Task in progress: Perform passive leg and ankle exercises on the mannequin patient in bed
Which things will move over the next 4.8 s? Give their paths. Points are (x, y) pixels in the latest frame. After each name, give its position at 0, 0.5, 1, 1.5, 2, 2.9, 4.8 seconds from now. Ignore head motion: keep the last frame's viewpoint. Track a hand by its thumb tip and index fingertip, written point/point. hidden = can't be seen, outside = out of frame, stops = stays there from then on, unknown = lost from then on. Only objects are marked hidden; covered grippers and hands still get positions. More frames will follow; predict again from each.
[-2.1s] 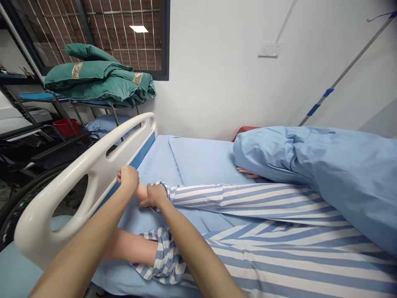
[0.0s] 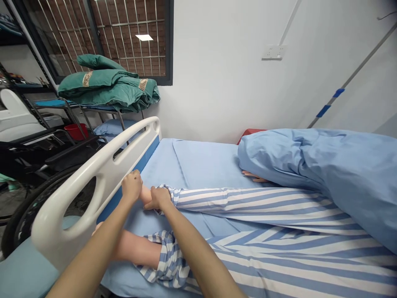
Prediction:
mannequin's left foot: (123, 246) (123, 246) (107, 254) (108, 257) (111, 254) (108, 255) (108, 256)
left hand: (137, 176)/(137, 175) (136, 181)/(130, 179) (108, 217)/(105, 214) (103, 226)/(102, 230) (116, 221)/(115, 222) (102, 229)/(103, 229) (106, 224)/(107, 222)
right hand: (146, 209)/(153, 192) (144, 209)/(152, 193) (145, 207)/(151, 194) (120, 277)/(128, 242) (127, 274)/(135, 237) stops

